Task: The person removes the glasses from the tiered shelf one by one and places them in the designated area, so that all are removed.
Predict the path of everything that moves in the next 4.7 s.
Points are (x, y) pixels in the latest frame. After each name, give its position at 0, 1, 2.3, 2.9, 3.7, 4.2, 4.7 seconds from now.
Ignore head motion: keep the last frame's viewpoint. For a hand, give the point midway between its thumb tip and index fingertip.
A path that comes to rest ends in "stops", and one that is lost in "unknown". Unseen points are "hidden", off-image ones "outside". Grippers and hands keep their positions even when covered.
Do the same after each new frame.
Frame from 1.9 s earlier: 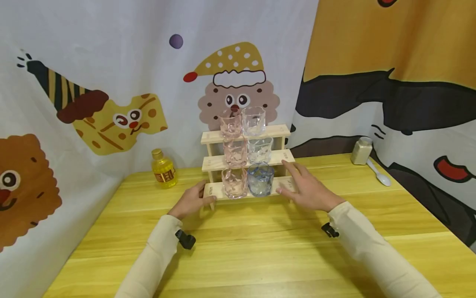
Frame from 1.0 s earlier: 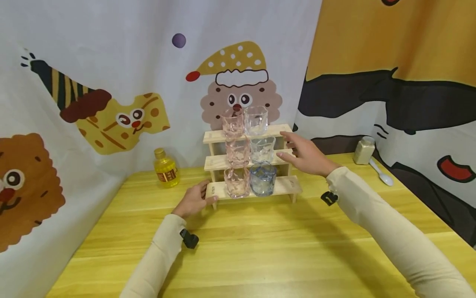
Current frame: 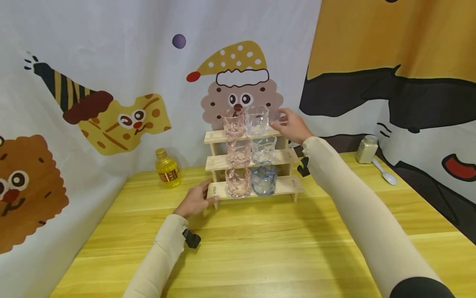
clear glass tumbler: (257, 120) (257, 119) (272, 113) (311, 130) (318, 158) (313, 166) (309, 166)
right hand: (276, 116) (258, 111) (271, 103) (311, 120) (317, 150) (314, 159) (310, 159)

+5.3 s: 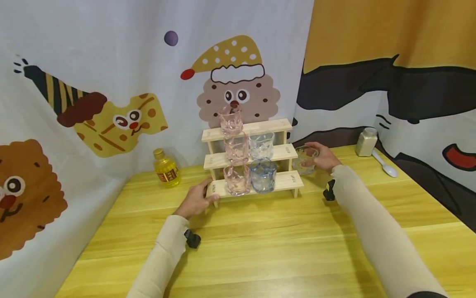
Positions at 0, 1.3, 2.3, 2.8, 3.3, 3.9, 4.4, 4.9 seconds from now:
pink glass tumbler: (231, 121) (231, 121) (231, 121) (230, 121) (230, 120) (238, 109) (259, 113) (287, 117)
right hand: (305, 154) (285, 116) (238, 115) (228, 112) (228, 112) (237, 101) (259, 102) (288, 106)

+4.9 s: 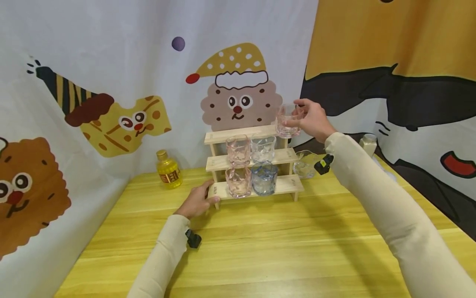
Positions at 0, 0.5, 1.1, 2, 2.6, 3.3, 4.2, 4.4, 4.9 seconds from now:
pink glass tumbler: (289, 121) (309, 127) (329, 136) (331, 157) (327, 162) (327, 162) (325, 158) stops
right hand: (290, 111) (311, 117) (331, 127) (334, 150) (331, 156) (330, 157) (326, 153) (325, 142) (284, 135)

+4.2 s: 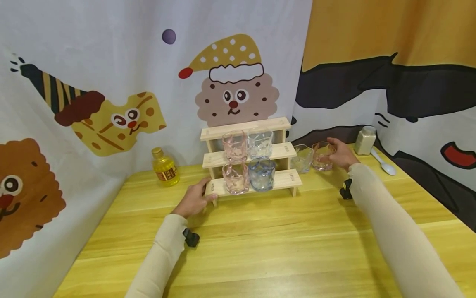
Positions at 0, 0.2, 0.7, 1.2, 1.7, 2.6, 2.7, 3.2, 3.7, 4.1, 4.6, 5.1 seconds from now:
clear glass tumbler: (260, 145) (260, 145) (260, 145) (260, 145) (259, 145) (274, 137) (279, 136) (305, 134) (324, 136) (340, 139) (352, 144) (352, 152)
right hand: (325, 147) (323, 137) (281, 131) (261, 134) (259, 134) (275, 126) (279, 125) (306, 123) (326, 123) (344, 125) (358, 131) (358, 141)

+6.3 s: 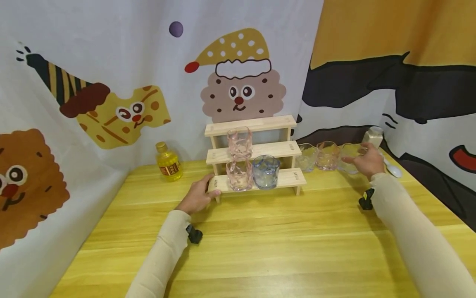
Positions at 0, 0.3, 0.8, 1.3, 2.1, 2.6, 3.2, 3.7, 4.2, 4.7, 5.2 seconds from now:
pink glass tumbler: (239, 143) (239, 143) (239, 143) (239, 143) (239, 143) (239, 143) (239, 144) (239, 144) (240, 139) (259, 135) (292, 143)
right hand: (356, 150) (355, 149) (357, 148) (348, 137) (307, 134) (274, 133) (243, 135) (239, 134) (242, 130) (259, 125) (292, 132)

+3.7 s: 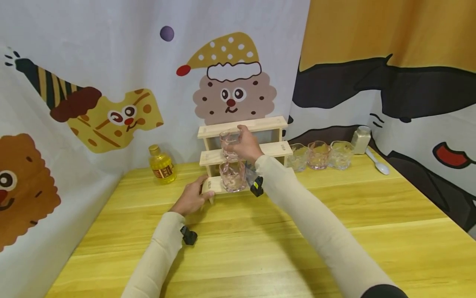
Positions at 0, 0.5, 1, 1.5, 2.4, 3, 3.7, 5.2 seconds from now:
pink glass tumbler: (231, 145) (232, 141) (250, 136) (282, 143) (309, 164) (311, 173) (309, 176) (306, 177)
right hand: (232, 136) (234, 131) (250, 126) (282, 132) (311, 156) (311, 167) (309, 171) (292, 163)

